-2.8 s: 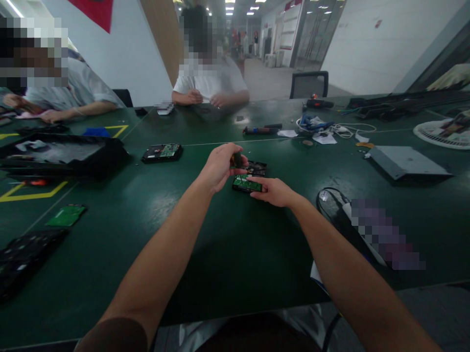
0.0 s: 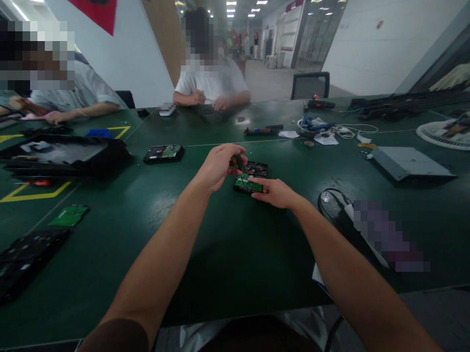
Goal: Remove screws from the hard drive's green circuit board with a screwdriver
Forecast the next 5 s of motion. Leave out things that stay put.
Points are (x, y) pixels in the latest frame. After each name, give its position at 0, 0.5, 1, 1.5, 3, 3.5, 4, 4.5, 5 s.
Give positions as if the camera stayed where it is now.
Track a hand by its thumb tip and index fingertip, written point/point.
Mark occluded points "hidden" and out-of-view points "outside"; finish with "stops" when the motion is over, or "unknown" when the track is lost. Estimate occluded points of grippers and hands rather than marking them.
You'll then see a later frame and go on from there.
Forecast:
left hand: (241, 150)/(245, 152) (243, 149)/(246, 155) (243, 147)/(247, 155) (241, 148)/(246, 155) (241, 152)/(247, 159) (241, 150)/(244, 156) (241, 149)/(244, 157) (243, 149)/(245, 158) (245, 154)/(249, 161)

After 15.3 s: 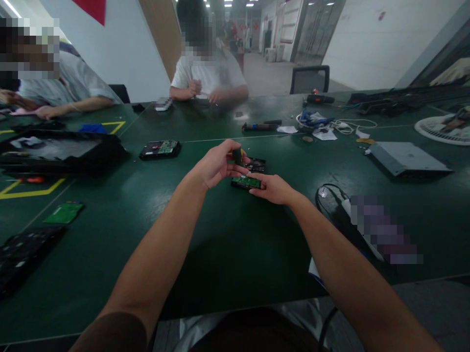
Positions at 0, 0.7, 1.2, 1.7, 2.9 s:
left hand: (239, 145)/(244, 153) (240, 147)/(243, 155) (242, 149)/(247, 160) (237, 145)/(234, 156) (237, 148)/(240, 155)

